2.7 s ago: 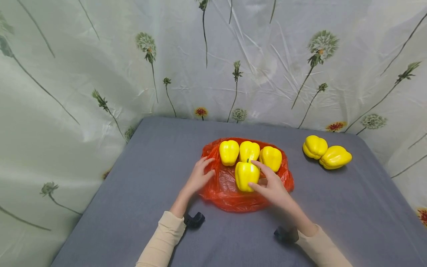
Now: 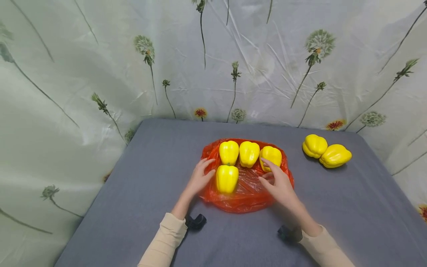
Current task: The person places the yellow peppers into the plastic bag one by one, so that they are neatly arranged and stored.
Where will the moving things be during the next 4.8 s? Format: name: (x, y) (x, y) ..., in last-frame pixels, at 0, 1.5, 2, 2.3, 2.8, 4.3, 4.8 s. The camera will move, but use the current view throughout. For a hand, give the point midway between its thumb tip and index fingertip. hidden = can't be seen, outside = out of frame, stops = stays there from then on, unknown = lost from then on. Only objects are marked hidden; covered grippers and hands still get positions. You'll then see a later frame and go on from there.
right hand: (258, 170) (321, 155) (336, 154) (345, 154) stops

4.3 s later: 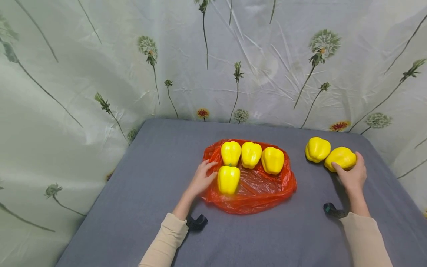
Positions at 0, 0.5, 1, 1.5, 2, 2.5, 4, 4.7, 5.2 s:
yellow bell pepper: (340, 159) (341, 159) (342, 159) (330, 160) (318, 161) (303, 162) (262, 177) (252, 182) (250, 184)

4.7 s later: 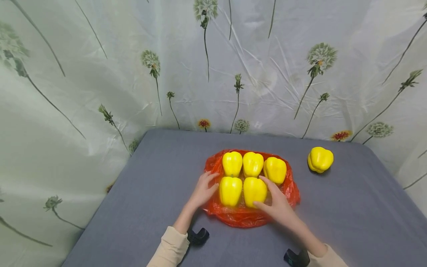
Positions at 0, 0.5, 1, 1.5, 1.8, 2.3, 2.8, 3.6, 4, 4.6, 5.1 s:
right hand: (255, 191) (256, 195) (255, 193) (257, 191) (259, 191) (269, 186) (287, 176) (321, 158) (332, 154) (337, 154) (329, 152)

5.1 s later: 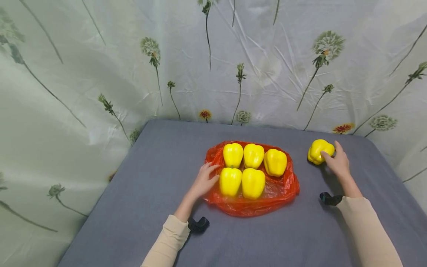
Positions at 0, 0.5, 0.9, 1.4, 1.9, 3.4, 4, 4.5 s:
yellow bell pepper: (321, 151) (317, 151) (315, 150) (318, 151) (315, 153) (287, 174) (281, 185) (278, 190)
right hand: (331, 146) (322, 146) (320, 146) (323, 148) (320, 152) (290, 174) (282, 185) (278, 189)

